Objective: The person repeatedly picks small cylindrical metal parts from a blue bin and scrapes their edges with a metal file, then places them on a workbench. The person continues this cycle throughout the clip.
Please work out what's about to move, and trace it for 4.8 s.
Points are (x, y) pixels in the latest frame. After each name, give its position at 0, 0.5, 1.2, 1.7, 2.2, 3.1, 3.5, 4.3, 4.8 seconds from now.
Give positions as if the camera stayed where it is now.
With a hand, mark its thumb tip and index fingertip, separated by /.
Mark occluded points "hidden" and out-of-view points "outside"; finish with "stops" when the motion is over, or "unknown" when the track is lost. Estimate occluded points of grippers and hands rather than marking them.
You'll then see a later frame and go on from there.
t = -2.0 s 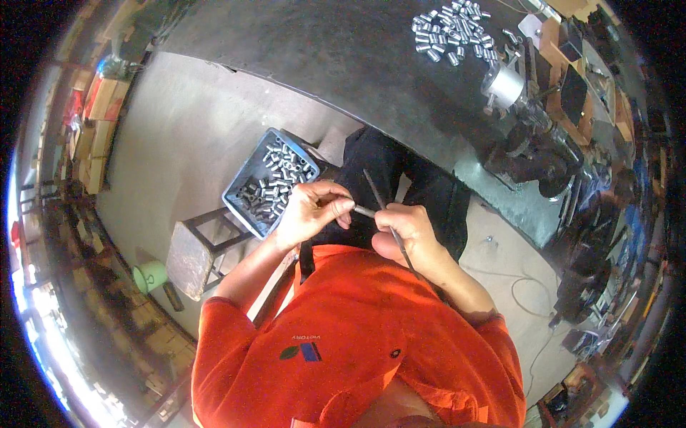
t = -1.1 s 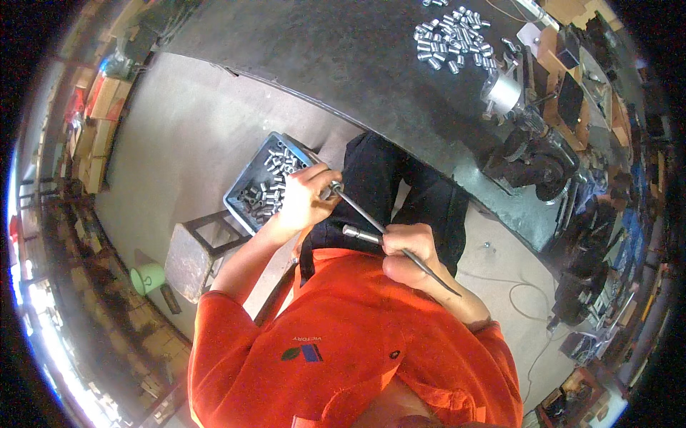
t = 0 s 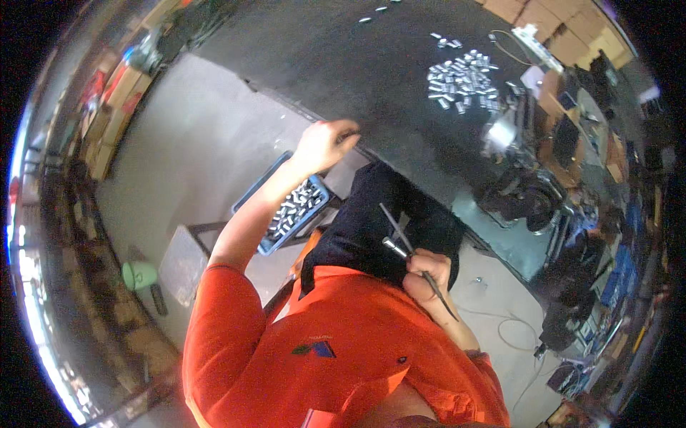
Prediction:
long metal file: (418, 260) (408, 259) (402, 252) (395, 252) (410, 255) (418, 251) (427, 256) (419, 253) (414, 252)
cylindrical metal plug gauge: (397, 249) (387, 249) (377, 237) (375, 240) (384, 244) (396, 242) (405, 240) (399, 242) (392, 241)
small cylindrical metal part: hidden hidden (347, 219) (360, 232) (338, 206) (373, 180) (431, 77) hidden hidden
left hand: (354, 140)/(352, 127) (298, 202)/(293, 195) (344, 228)/(346, 212) (358, 231)/(362, 229) (344, 210)/(346, 201) (379, 184)/(381, 173) (438, 84)/(437, 67) (307, 188)/(302, 186) (296, 180)/(297, 180)
right hand: (407, 274)/(420, 276) (398, 273)/(412, 274) (385, 266)/(403, 263) (382, 266)/(397, 261) (396, 274)/(414, 270) (405, 269)/(423, 271) (415, 267)/(427, 272) (407, 267)/(423, 269) (398, 269)/(418, 269)

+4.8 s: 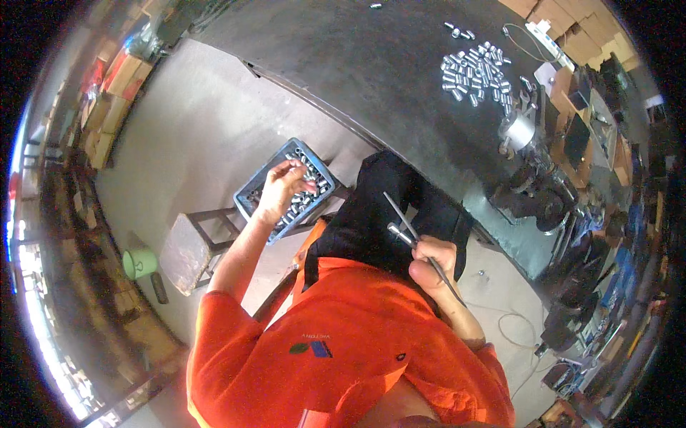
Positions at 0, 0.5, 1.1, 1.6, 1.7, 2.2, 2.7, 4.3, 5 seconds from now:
long metal file: (423, 247) (414, 246) (407, 244) (409, 258) (407, 258) (398, 256) (423, 257) (414, 251) (414, 245)
cylindrical metal plug gauge: (401, 234) (388, 229) (386, 227) (383, 253) (380, 252) (366, 233) (399, 242) (389, 234) (390, 230)
small cylindrical metal part: (296, 164) (354, 208) (371, 216) (343, 195) (343, 196) (368, 207) (452, 84) hidden hidden
small cylindrical metal part: hidden hidden hidden hidden hidden hidden hidden (351, 194) (375, 221)
left hand: (302, 168)/(304, 168) (347, 197)/(362, 206) (372, 221)/(375, 210) (348, 199)/(347, 187) (347, 200)/(348, 188) (362, 214)/(369, 200) (449, 92)/(449, 79) (356, 206)/(355, 191) (377, 232)/(380, 217)
right hand: (407, 264)/(426, 264) (396, 260)/(414, 257) (390, 256)/(405, 254) (398, 283)/(420, 277) (395, 283)/(417, 277) (377, 263)/(395, 258) (409, 269)/(425, 275) (399, 264)/(416, 266) (398, 255)/(411, 253)

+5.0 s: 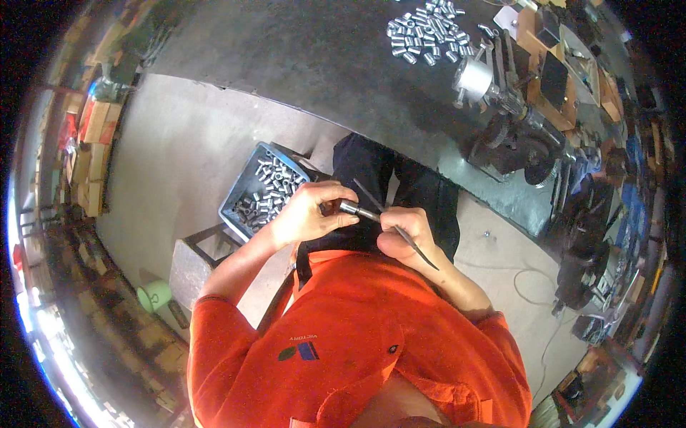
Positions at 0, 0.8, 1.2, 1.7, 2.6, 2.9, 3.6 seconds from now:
long metal file: (394, 225) (391, 230) (402, 226) (419, 227) (407, 226) (404, 229) (388, 228)
cylindrical metal plug gauge: (367, 214) (355, 223) (376, 219) (393, 216) (383, 218) (378, 218) (361, 218)
small cylindrical metal part: (348, 208) (332, 192) (342, 165) (391, 26) hidden hidden hidden
small cylindrical metal part: hidden hidden hidden hidden hidden (275, 174) (343, 213)
left hand: (352, 219)/(353, 203) (337, 199)/(339, 186) (350, 168)/(350, 155) (395, 32)/(390, 20) (281, 173)/(273, 167) (284, 177)/(282, 172) (350, 220)/(348, 205)
right hand: (380, 237)/(393, 234) (376, 250)/(394, 245) (394, 243)/(410, 243) (408, 242)/(423, 244) (397, 246)/(412, 242) (395, 245)/(411, 243) (375, 243)/(389, 238)

